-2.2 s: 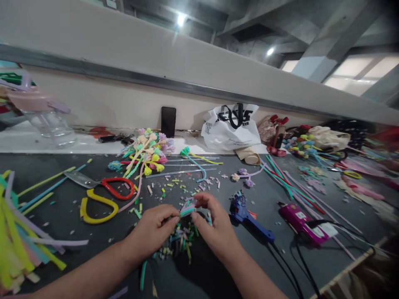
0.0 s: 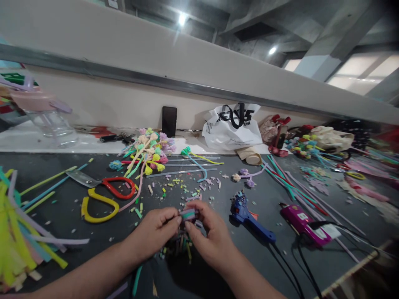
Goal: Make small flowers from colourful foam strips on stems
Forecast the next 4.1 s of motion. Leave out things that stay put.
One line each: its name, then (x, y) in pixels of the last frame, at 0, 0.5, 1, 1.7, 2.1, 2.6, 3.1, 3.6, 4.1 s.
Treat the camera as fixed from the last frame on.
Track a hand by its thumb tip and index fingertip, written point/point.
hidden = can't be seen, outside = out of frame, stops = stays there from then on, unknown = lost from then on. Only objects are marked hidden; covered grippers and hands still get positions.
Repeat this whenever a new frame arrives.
green flower stem with pastel petals: (175, 223) (170, 207) (171, 217) (173, 237) (174, 242) (171, 248) (169, 244) (173, 239) (185, 229)
left hand: (181, 218)/(175, 233) (174, 204)/(172, 217) (180, 214)/(177, 217) (183, 224)/(181, 236) (190, 220)/(187, 235) (190, 229)/(189, 237) (187, 228)/(187, 237) (190, 228)/(191, 232) (183, 229)/(186, 221)
right hand: (190, 224)/(186, 206) (200, 209)/(198, 199) (197, 205)/(199, 204) (198, 211)/(190, 204) (194, 214)/(192, 217) (191, 218)/(192, 220) (188, 223)/(185, 216) (192, 224)/(194, 217) (199, 221)/(199, 213)

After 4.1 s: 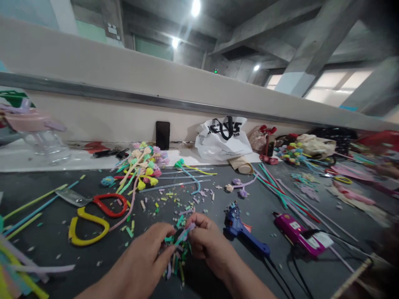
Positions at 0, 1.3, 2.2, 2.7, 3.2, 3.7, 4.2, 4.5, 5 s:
green flower stem with pastel petals: (175, 246) (157, 243) (169, 242) (170, 247) stops
short lilac foam strip: hidden (192, 221) (191, 232) (184, 232) (181, 235) (179, 235) (180, 235) stops
left hand: (173, 247)/(176, 237) (169, 222)/(171, 234) (177, 233)/(172, 241) (178, 237)/(174, 245) (180, 240)/(175, 247) (179, 233)/(177, 245) (178, 238)/(180, 246) (178, 239)/(180, 247) (177, 239)/(176, 253)
right hand: (189, 236)/(190, 228) (192, 229)/(193, 206) (193, 222)/(194, 221) (187, 227)/(187, 228) (186, 227)/(186, 228) (184, 229)/(185, 232) (184, 231)/(186, 226) (179, 240)/(179, 232) (179, 241)/(181, 234)

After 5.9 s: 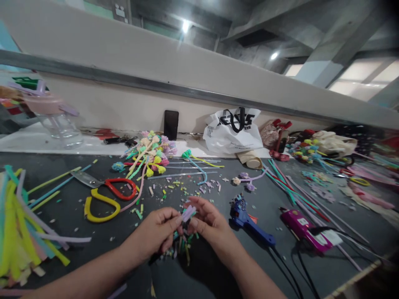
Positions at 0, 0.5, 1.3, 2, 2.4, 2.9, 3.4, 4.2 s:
green flower stem with pastel petals: (176, 229) (172, 240) (175, 239) (169, 248) (170, 244) (170, 248) (167, 243) (166, 244)
left hand: (184, 215)/(181, 229) (185, 219)/(187, 238) (190, 227)/(183, 246) (190, 225)/(188, 243) (189, 221)/(183, 237) (189, 228)/(188, 238) (186, 225)/(183, 238) (189, 220)/(181, 231)
right hand: (191, 220)/(190, 200) (192, 226)/(188, 211) (185, 226)/(188, 224) (185, 227)/(188, 225) (192, 222)/(195, 195) (188, 223)/(186, 220) (189, 224)/(185, 214) (189, 215)/(185, 215)

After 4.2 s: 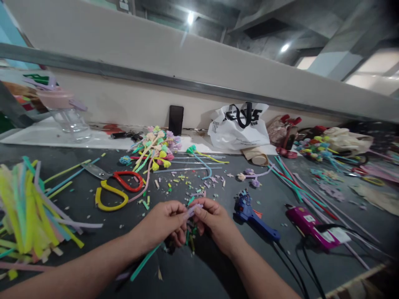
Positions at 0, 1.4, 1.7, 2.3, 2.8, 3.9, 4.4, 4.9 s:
green flower stem with pastel petals: (173, 233) (172, 233) (171, 233) (173, 223) (172, 224) stops
blue hot glue gun: (253, 217) (253, 217) (253, 217) (253, 217) (253, 217) (253, 217) (264, 209) (225, 238)
left hand: (195, 212)/(188, 222) (192, 209)/(187, 220) (195, 213)/(189, 215) (189, 217)/(187, 217) (193, 216)/(187, 220) (184, 208)/(184, 211) (183, 205)/(179, 210) (186, 204)/(182, 211)
right hand: (195, 207)/(191, 207) (194, 214)/(192, 205) (193, 212)/(191, 211) (193, 214)/(192, 209) (191, 214)/(191, 211) (263, 219)/(257, 200) (258, 220)/(254, 208) (208, 249)/(207, 245)

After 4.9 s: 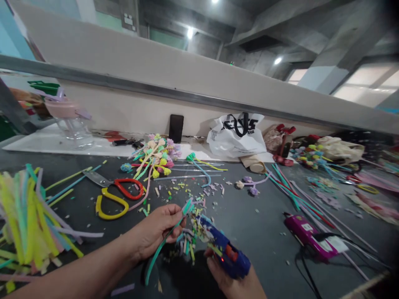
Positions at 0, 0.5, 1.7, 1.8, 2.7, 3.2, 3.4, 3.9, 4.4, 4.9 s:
green flower stem with pastel petals: (170, 233) (169, 234) (167, 236) (167, 236) (161, 228) (160, 219) (162, 217) (163, 222) (167, 227) (166, 226)
blue hot glue gun: (224, 248) (221, 246) (222, 244) (219, 245) (246, 219) (250, 224) stops
left hand: (186, 213)/(182, 220) (187, 213)/(182, 220) (188, 216)/(182, 223) (188, 215)/(182, 223) (176, 205)/(175, 208) (174, 197)/(173, 203) (178, 199)/(176, 206) (179, 203)/(177, 210) (182, 206)/(180, 211) (180, 204)/(178, 206)
right hand: (208, 259)/(206, 255) (205, 256)/(205, 254) (205, 251)/(209, 260) (204, 254)/(208, 263) (245, 225)/(248, 216) (204, 207)/(197, 207) (193, 200)/(187, 200) (197, 208)/(192, 209) (187, 216)/(186, 210) (190, 215)/(186, 212)

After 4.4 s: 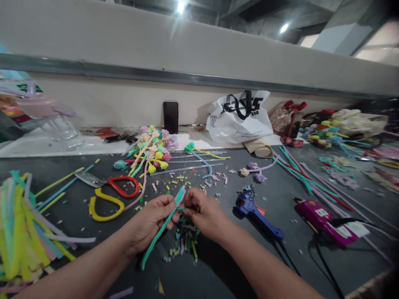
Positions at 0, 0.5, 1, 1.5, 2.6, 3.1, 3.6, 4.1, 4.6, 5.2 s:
green flower stem with pastel petals: (163, 227) (162, 226) (167, 228) (165, 227) (168, 230) (170, 226) (170, 221) stops
short green foam strip: (181, 209) (181, 208) (189, 204) (188, 213) (188, 209) stops
left hand: (179, 202)/(178, 208) (177, 201)/(176, 203) (182, 206)/(180, 213) (181, 206)/(181, 213) (186, 210)/(182, 220) (185, 213)/(184, 219) (185, 209)/(182, 215) (186, 212)/(186, 217) stops
right hand: (187, 211)/(184, 206) (189, 211)/(185, 208) (195, 199)/(197, 202) (195, 208)/(200, 215) (194, 203)/(198, 208) (193, 203)/(197, 208) (192, 206)/(194, 201) (191, 209)/(192, 206) (191, 212)/(190, 208) (187, 212)/(189, 207)

